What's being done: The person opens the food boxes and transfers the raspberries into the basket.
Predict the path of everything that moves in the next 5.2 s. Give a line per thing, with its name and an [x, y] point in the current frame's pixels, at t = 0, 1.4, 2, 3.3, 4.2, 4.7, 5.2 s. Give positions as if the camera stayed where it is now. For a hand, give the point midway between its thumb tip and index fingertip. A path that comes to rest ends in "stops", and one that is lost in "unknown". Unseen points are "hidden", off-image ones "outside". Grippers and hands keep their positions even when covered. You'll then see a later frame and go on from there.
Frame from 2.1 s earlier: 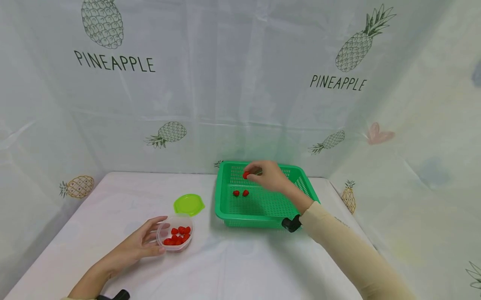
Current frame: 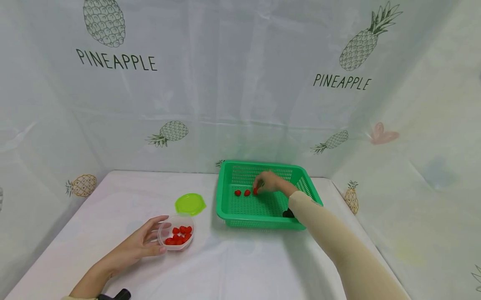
right hand: [257, 192] [242, 187] [213, 203] [174, 233] [170, 245] stops

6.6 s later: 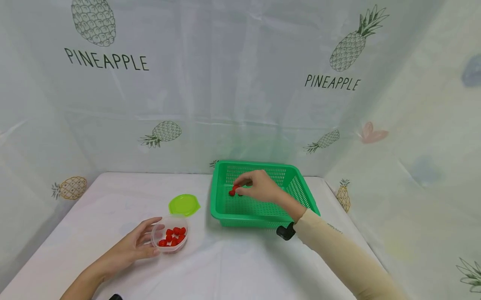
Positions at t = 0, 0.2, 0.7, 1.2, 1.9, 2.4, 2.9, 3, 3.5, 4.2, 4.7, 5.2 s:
red raspberry: [235, 187] [248, 185] [258, 188] [259, 190] [261, 195] stops
right hand: [235, 191] [248, 188] [259, 190] [259, 193] [261, 195] [261, 193] [253, 184] [249, 184] [224, 191] [193, 208] [177, 223] [170, 235]

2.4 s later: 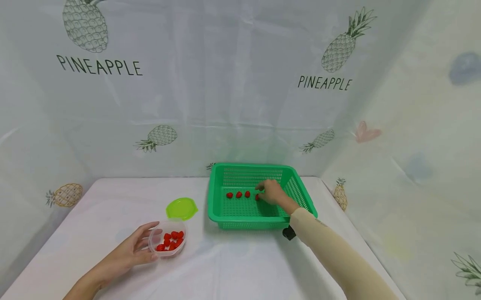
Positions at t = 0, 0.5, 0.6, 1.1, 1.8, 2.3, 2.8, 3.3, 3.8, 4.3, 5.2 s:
right hand: [258, 194] [249, 185] [245, 185] [220, 193] [189, 211] [174, 227] [166, 239] [160, 245] [157, 247] [160, 244] [163, 245]

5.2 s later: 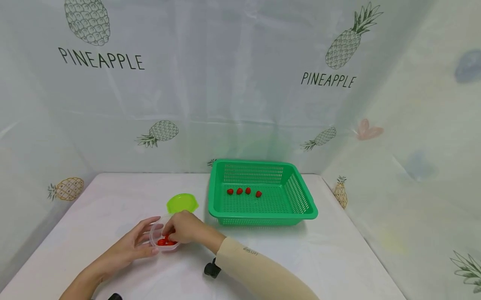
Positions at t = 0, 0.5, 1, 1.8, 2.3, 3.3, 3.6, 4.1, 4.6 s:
red raspberry: hidden [165, 237] [170, 225] [250, 182] [266, 184] [266, 194] stops
right hand: [164, 240] [163, 240] [165, 226] [250, 182] [267, 184] [267, 195] [268, 195] [267, 190] [244, 184]

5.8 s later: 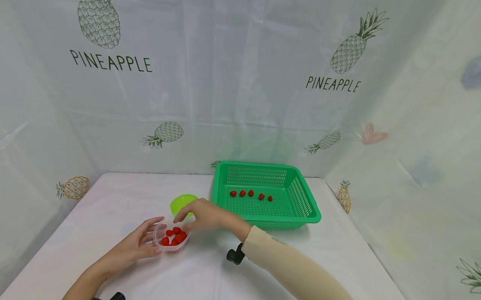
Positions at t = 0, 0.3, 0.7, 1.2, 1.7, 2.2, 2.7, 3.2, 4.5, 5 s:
red raspberry: hidden hidden hidden [176, 239] [176, 239] [185, 216] [242, 189] [274, 190] [276, 198] [276, 199]
right hand: [177, 228] [175, 233] [175, 238] [175, 241] [174, 242] [183, 219] [241, 190] [275, 191] [277, 199] [264, 186]

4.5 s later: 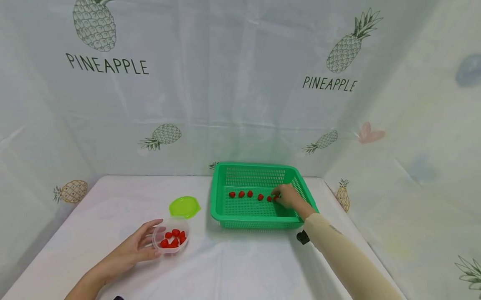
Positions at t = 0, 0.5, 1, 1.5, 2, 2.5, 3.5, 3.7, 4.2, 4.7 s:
right hand: [276, 200] [263, 187] [221, 196] [181, 220] [173, 230] [169, 237] [162, 245] [160, 246] [164, 249] [168, 250]

